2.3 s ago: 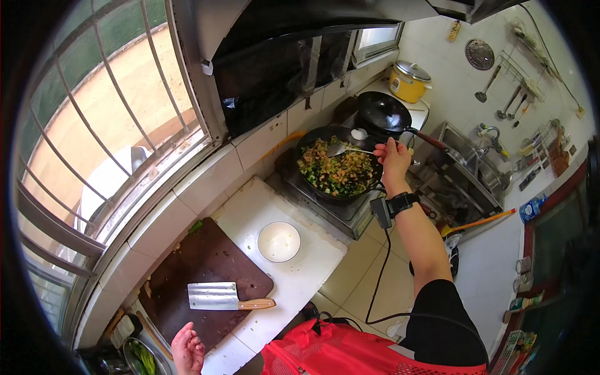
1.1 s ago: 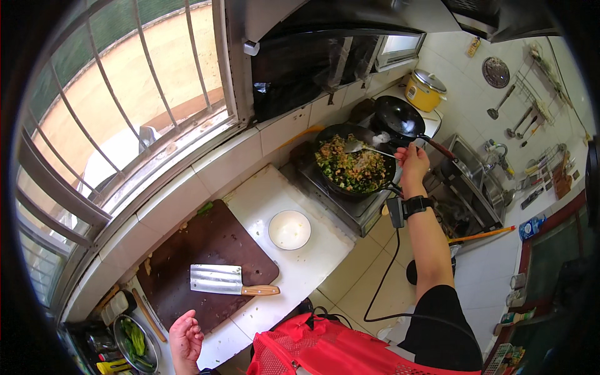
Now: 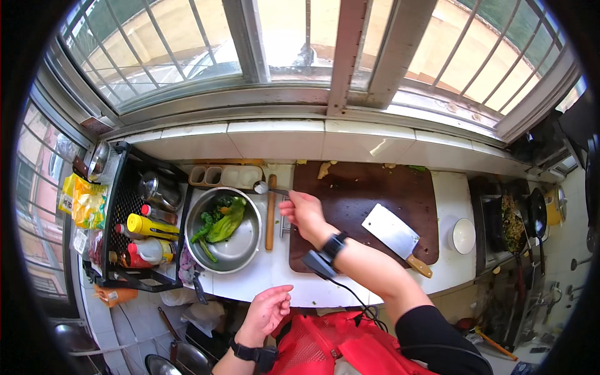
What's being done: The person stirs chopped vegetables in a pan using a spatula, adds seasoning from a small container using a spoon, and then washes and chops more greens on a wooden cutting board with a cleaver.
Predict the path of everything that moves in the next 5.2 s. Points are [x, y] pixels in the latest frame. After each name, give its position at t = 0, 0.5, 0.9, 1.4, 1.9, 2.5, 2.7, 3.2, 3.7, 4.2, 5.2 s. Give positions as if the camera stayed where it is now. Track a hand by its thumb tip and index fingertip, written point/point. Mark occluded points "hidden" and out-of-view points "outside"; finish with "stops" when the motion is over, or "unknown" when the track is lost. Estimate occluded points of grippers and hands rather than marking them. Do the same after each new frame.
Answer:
metal spatula with black handle: [522, 230] [522, 230] [522, 230] [522, 230] [522, 230] [537, 229] [532, 234] [542, 209] [523, 204] [537, 198] [532, 222]
left hand: [283, 294]/[290, 288] [278, 290]/[283, 284] [399, 304]/[400, 299] [478, 306]/[477, 305] [507, 289]/[500, 293] [513, 285]/[510, 288] stops
right hand: [290, 191]/[286, 195] [292, 223]/[289, 216] [478, 306]/[477, 297] [529, 283]/[534, 275] [525, 252]/[528, 241] [543, 243]/[545, 239] [540, 248]/[541, 243] [555, 218]/[556, 213] [538, 211]/[539, 205] [551, 207]/[552, 201] [542, 233]/[544, 228]

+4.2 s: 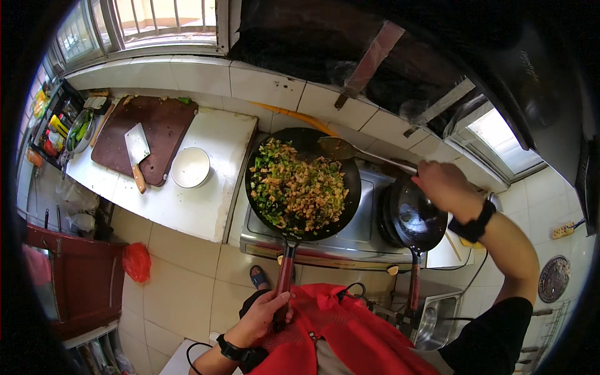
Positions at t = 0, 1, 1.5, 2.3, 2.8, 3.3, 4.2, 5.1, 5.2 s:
metal spatula with black handle: [377, 157] [362, 199] [385, 179] [334, 231] [351, 224] [361, 195] [336, 223] [327, 242] [327, 242]
right hand: [416, 181]/[424, 171] [396, 229]/[405, 223] [431, 199]/[434, 194] [342, 256]/[351, 261] [361, 258]/[373, 264] [401, 238]/[413, 225] [375, 240]/[385, 230] [344, 277]/[351, 283] [344, 277]/[352, 283]

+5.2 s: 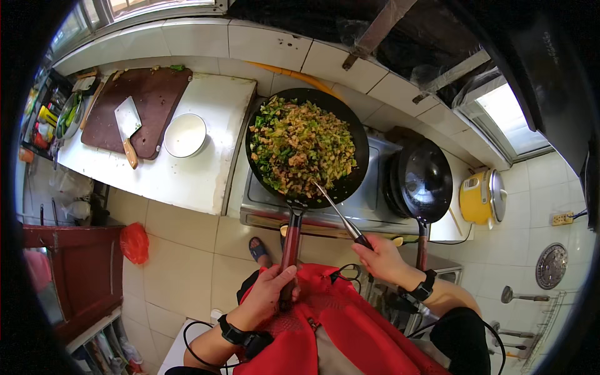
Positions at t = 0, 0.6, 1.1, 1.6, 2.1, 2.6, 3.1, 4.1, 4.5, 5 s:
metal spatula with black handle: [336, 209] [343, 200] [344, 211] [318, 184] [346, 190] [311, 175] [355, 185] [360, 182] [343, 170] [341, 180]
left hand: [291, 266]/[298, 274] [292, 266]/[299, 274] [295, 266]/[300, 274] [295, 266]/[299, 276] [292, 266]/[295, 277] [289, 264]/[298, 272] [285, 263]/[295, 268] [291, 266]/[297, 276] [240, 269]/[252, 271] [152, 258]/[161, 261]
right hand: [353, 248]/[360, 254] [374, 242]/[372, 254] [393, 256]/[389, 240] [368, 214]/[372, 218] [391, 231]/[389, 239] [339, 204]/[343, 217] [390, 226]/[388, 233] [390, 248]/[395, 234] [367, 228]/[373, 212] [361, 234]/[374, 224]

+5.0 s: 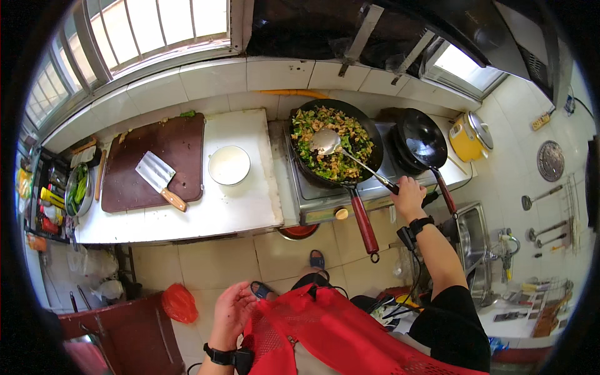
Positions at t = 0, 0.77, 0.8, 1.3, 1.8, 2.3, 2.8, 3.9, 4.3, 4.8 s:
cleaver with wooden handle: [159, 177] [159, 177] [159, 177] [159, 177] [167, 177] [171, 178] [171, 183] [146, 174] [147, 176] [154, 173]
handful of green peppers: [75, 192] [75, 192] [75, 192] [75, 192] [82, 190] [78, 186] [73, 181] [134, 144] stops
left hand: [236, 285]/[244, 285] [151, 250]/[157, 245] [148, 247]/[153, 241] [81, 194]/[78, 187] [88, 192]/[86, 185] [83, 184]/[84, 181] [77, 185]/[77, 181] [138, 154]/[141, 140] [152, 151]/[154, 137] [163, 145]/[167, 132]
right hand: [395, 195]/[400, 183] [229, 220]/[219, 206] [224, 218]/[212, 203] [184, 217]/[177, 198] [191, 218]/[188, 193] [196, 217]/[193, 192] [196, 213]/[192, 201] [148, 199]/[157, 197] [148, 200]/[157, 198] [151, 195]/[161, 195]

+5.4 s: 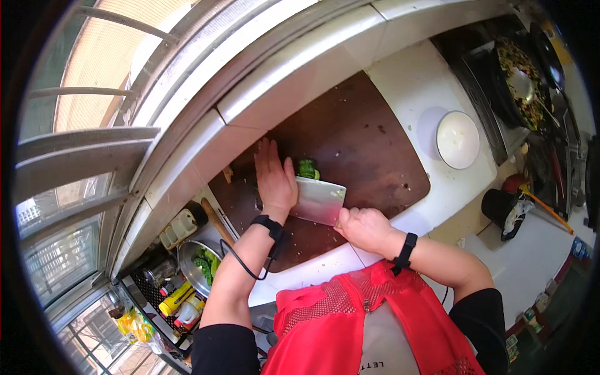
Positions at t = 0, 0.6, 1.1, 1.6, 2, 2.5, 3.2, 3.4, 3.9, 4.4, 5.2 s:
cleaver with wooden handle: [319, 202] [363, 180] [369, 194] [318, 234] [319, 222] [311, 217] [311, 230] [307, 225] [307, 213] [301, 223] [294, 224]
handful of green peppers: [307, 171] [307, 171] [291, 209] [285, 204] [291, 207] [297, 212] [298, 213] [296, 212] [295, 212] [296, 209] [290, 220]
left hand: [287, 160]/[274, 142] [264, 200]/[263, 193] [310, 230]/[312, 223] [316, 243]/[316, 232] [315, 239]/[316, 227] [314, 233]/[313, 224] [312, 237]/[313, 228] [312, 236]/[313, 226] [303, 233]/[303, 226] [307, 235]/[307, 225] [285, 240]/[284, 233]
right hand: [338, 228]/[350, 220] [400, 227]/[403, 216] [402, 227]/[398, 213] [369, 242]/[356, 230] [365, 224]/[362, 219] [358, 226]/[358, 223] [359, 237]/[358, 234] [347, 233]/[350, 229] [344, 230]/[353, 225] [338, 230]/[343, 226] [335, 235]/[339, 232]

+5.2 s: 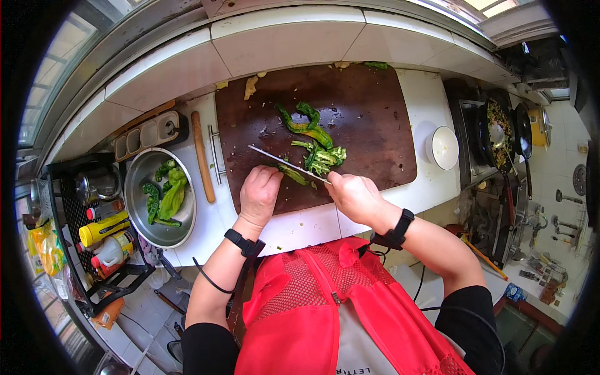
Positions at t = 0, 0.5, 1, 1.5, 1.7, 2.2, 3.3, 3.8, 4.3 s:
cleaver with wooden handle: [294, 167] [290, 168] [283, 167] [355, 140] [358, 150] [319, 161] [297, 179] [312, 155] [283, 190]
left hand: [276, 181]/[280, 173] [273, 176]/[277, 168] [277, 173]/[281, 165] [313, 141]/[321, 134] [312, 129]/[318, 123] [290, 189]/[294, 180] [294, 194]/[298, 182] [298, 193]/[302, 186] [279, 196]/[281, 189]
right hand: [334, 189]/[337, 187] [327, 192]/[335, 191] [327, 192]/[327, 189] [368, 184]/[373, 181] [376, 192]/[381, 192] [345, 190]/[352, 192] [339, 196]/[347, 195] [340, 182]/[346, 182] [326, 199]/[326, 198]

